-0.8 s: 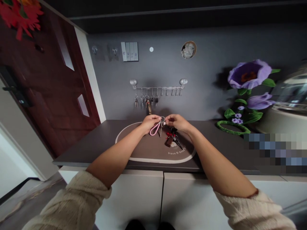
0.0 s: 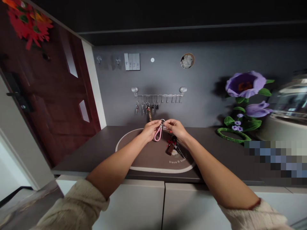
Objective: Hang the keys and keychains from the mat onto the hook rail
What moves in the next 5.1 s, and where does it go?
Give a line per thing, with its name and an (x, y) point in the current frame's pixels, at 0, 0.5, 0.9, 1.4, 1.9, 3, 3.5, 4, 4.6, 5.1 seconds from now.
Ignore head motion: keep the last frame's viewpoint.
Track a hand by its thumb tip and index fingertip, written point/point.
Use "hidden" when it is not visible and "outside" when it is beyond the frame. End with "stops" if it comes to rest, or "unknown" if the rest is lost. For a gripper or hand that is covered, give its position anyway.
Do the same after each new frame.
keychain with pink loop: (160, 130) (162, 123) (162, 109) (161, 109) (161, 111) stops
keys with red strap: (172, 145) (172, 145) (172, 145) (172, 145) (172, 145) (172, 145) (172, 145) (172, 145) (172, 141) (174, 136)
left hand: (162, 122)/(161, 121) (159, 121)/(160, 122) (156, 121)/(157, 123) (154, 121)/(156, 123) (154, 121)/(156, 123) (160, 123)/(160, 122) (168, 132)/(167, 132) (168, 139)/(168, 137) (169, 137)/(168, 136) (173, 135)/(173, 135)
right hand: (164, 123)/(165, 124) (166, 115)/(167, 118) (167, 104)/(166, 105) (165, 103)/(163, 104) (165, 106)/(164, 107) (174, 116)/(174, 115) (174, 134)/(175, 135) (174, 143)/(176, 144) (174, 138)/(175, 140) (174, 127)/(175, 130)

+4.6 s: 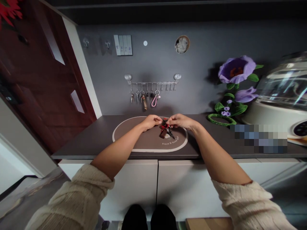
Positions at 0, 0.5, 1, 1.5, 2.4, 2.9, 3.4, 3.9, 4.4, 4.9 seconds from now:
keys with red strap: (165, 126) (168, 121) (166, 114) (164, 114) (163, 107) (164, 98) (163, 94) (163, 96) stops
left hand: (163, 123)/(163, 122) (166, 121)/(167, 121) (167, 119)/(168, 119) (165, 115)/(164, 114) (163, 111)/(160, 110) (157, 109)/(157, 109) (157, 108)/(157, 109) (157, 108)/(156, 109) (157, 110)/(157, 111) (159, 111)/(159, 112)
right hand: (167, 123)/(169, 125) (168, 113)/(168, 116) (170, 108)/(169, 109) (169, 108)/(169, 109) (164, 101)/(164, 102) (163, 92)/(163, 94) (166, 88)/(164, 89) unknown

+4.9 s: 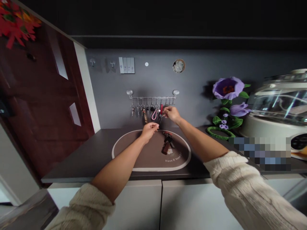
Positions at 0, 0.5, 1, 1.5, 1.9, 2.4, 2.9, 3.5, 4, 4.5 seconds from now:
keys with brown leather fob: (166, 146) (166, 146) (166, 146) (166, 146) (166, 143) (166, 141) (166, 137) (165, 136) (166, 132) (169, 117)
left hand: (159, 125)/(159, 126) (160, 126)/(159, 126) (162, 129)/(161, 129) (163, 130)/(162, 130) (165, 131)/(164, 131) (167, 133)/(166, 133) (163, 126)/(161, 127) (162, 123)/(161, 125) (160, 122)/(160, 122) (159, 123)/(159, 124)
right hand: (164, 111)/(163, 110) (166, 124)/(167, 125) (167, 135)/(170, 137) (168, 135)/(170, 136) (168, 130)/(170, 131) (170, 126)/(171, 127) (168, 129)/(169, 128) (168, 124)/(166, 125) (167, 121)/(167, 123) (170, 106)/(170, 109)

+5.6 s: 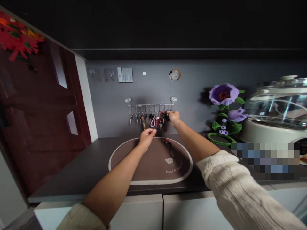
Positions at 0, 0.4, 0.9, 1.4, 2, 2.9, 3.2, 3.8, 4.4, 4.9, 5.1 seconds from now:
black-headed keys on ring: (170, 148) (170, 148) (170, 148) (170, 148) (170, 148) (168, 147) (169, 143) (168, 139) (166, 139) (162, 136) (163, 137)
left hand: (156, 130)/(156, 131) (156, 130)/(156, 131) (156, 130)/(157, 131) (158, 133)/(158, 133) (161, 138)/(161, 139) (162, 139)/(162, 139) (163, 139)/(163, 138) (167, 137)/(166, 134) (163, 133)/(162, 133) (161, 131)/(161, 131) (161, 130)/(161, 130)
right hand: (167, 112)/(166, 113) (167, 113)/(167, 115) (168, 114)/(167, 116) (168, 122)/(168, 123) (167, 142)/(170, 143) (168, 138)/(169, 139) (169, 134)/(170, 136) (170, 130)/(169, 132) (169, 132)/(169, 130) (166, 133)/(165, 133) (165, 132)/(165, 133)

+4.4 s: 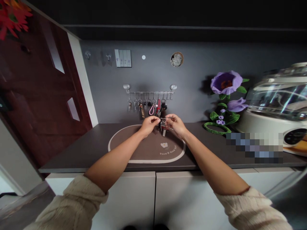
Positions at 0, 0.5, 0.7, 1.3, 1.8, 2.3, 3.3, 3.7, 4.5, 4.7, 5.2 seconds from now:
black-headed keys on ring: (163, 125) (159, 123) (160, 123) (166, 113) (169, 106) (169, 107) stops
left hand: (161, 120)/(160, 120) (159, 117)/(158, 118) (159, 117)/(158, 117) (158, 119)/(158, 119) (157, 120)/(157, 121) (156, 120)/(156, 121) (156, 120)/(156, 121) (155, 122)/(156, 123) (154, 125)/(155, 125) (154, 125)/(155, 125) (157, 125)/(156, 124)
right hand: (166, 119)/(167, 117) (164, 120)/(162, 120) (163, 118)/(162, 120) (168, 107)/(169, 109) (171, 98)/(171, 100) (170, 101)/(170, 102) (173, 104)/(173, 105) (167, 122)/(166, 122) (162, 130)/(160, 130) (161, 129)/(159, 130) (161, 124)/(159, 126)

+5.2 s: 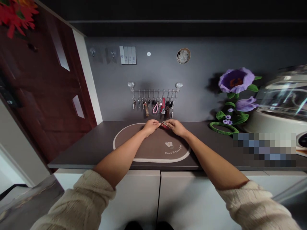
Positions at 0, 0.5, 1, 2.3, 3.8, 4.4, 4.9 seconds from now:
keys with red-orange tag: (165, 126) (164, 123) (163, 123) (163, 123) (177, 102) stops
left hand: (162, 124)/(161, 123) (163, 122)/(163, 121) (161, 119)/(162, 121) (160, 117)/(161, 120) (159, 120)/(160, 124) (158, 119)/(159, 123) (152, 119)/(142, 101)
right hand: (165, 123)/(164, 125) (166, 121)/(163, 121) (165, 121)/(162, 122) (166, 120)/(167, 121) (178, 97)/(179, 98) (178, 103)/(179, 103) (170, 112)/(179, 99)

